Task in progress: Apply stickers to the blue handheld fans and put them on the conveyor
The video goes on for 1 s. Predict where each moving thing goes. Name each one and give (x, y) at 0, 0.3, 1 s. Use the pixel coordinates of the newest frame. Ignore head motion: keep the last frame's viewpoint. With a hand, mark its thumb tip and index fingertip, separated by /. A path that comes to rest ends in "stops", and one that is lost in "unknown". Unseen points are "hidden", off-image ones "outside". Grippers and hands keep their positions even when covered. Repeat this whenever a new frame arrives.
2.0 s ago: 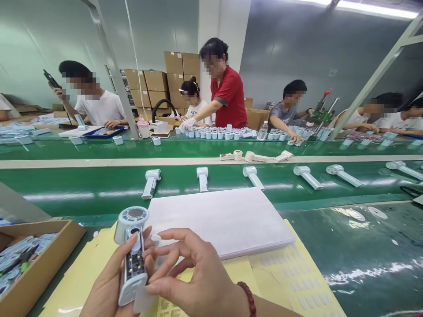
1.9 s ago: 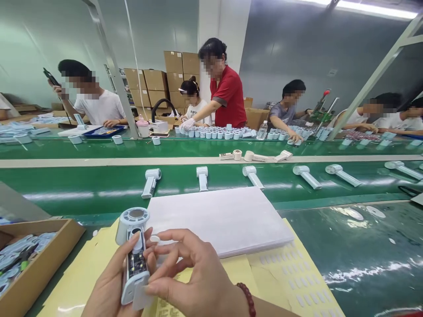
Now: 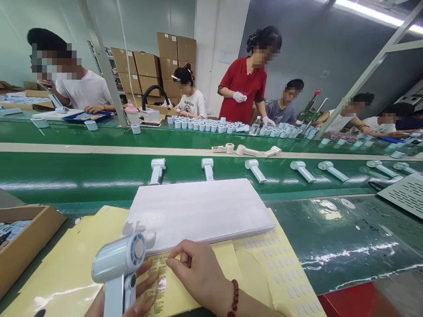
right hand: (169, 263)/(169, 266) (165, 265)/(165, 272) (131, 291)/(138, 288)

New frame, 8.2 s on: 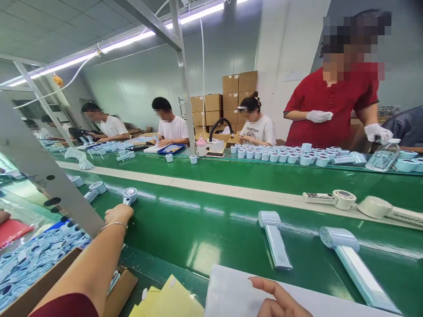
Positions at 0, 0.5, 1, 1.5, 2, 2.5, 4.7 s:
light blue handheld fan: hidden (158, 206) outside hidden hidden hidden hidden

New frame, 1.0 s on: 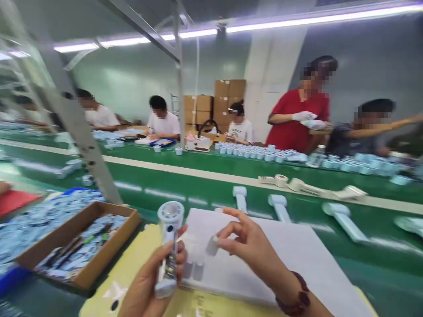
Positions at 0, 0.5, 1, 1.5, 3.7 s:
light blue handheld fan: (169, 247) (186, 266) (186, 268) (187, 267) (192, 278)
translucent white sticker: (212, 246) (189, 301) (187, 303) (188, 301) hidden
left hand: (179, 244)/(182, 233) (193, 254)/(196, 248) (195, 254)/(193, 249) (197, 254)/(198, 246) (192, 266)/(192, 254)
right hand: (216, 244)/(220, 214) outside/(197, 246) outside/(199, 244) (183, 314)/(199, 242) outside

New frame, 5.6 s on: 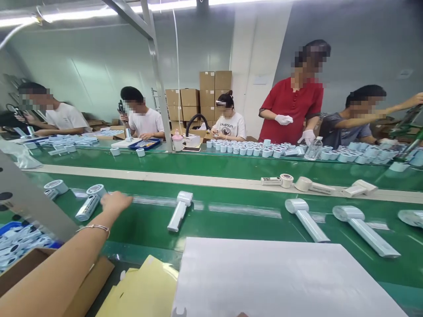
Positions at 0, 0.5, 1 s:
light blue handheld fan: (91, 202) (100, 219) (132, 277)

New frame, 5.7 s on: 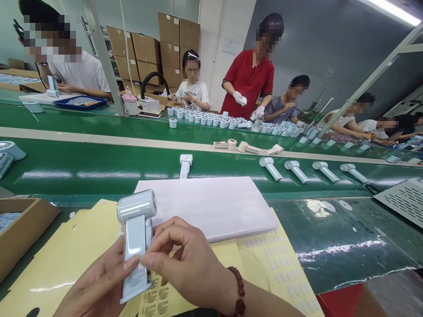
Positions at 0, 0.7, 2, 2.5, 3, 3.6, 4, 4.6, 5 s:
light blue handheld fan: (137, 242) (128, 224) (140, 163) stops
light blue handheld fan: (8, 157) (8, 157) hidden (40, 156) (67, 190) (114, 250) (118, 253) (124, 257) (123, 253)
translucent white sticker: hidden hidden hidden (136, 240) (117, 280) (116, 284) (117, 285) (122, 294) (124, 284)
right hand: (130, 264)/(148, 265) (98, 293)/(142, 204) unknown

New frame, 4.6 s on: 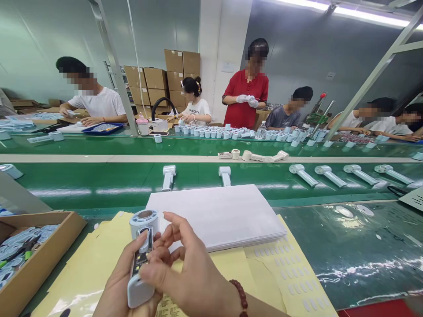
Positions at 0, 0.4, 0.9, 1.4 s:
light blue handheld fan: (142, 255) (141, 254) (151, 273) (152, 267)
left hand: (143, 240)/(154, 226) (139, 243)/(152, 231) (166, 273)/(165, 257) (167, 269)/(167, 256)
right hand: (134, 281)/(163, 215) (147, 307)/(167, 237) (180, 300)/(177, 302) (178, 297)/(180, 300)

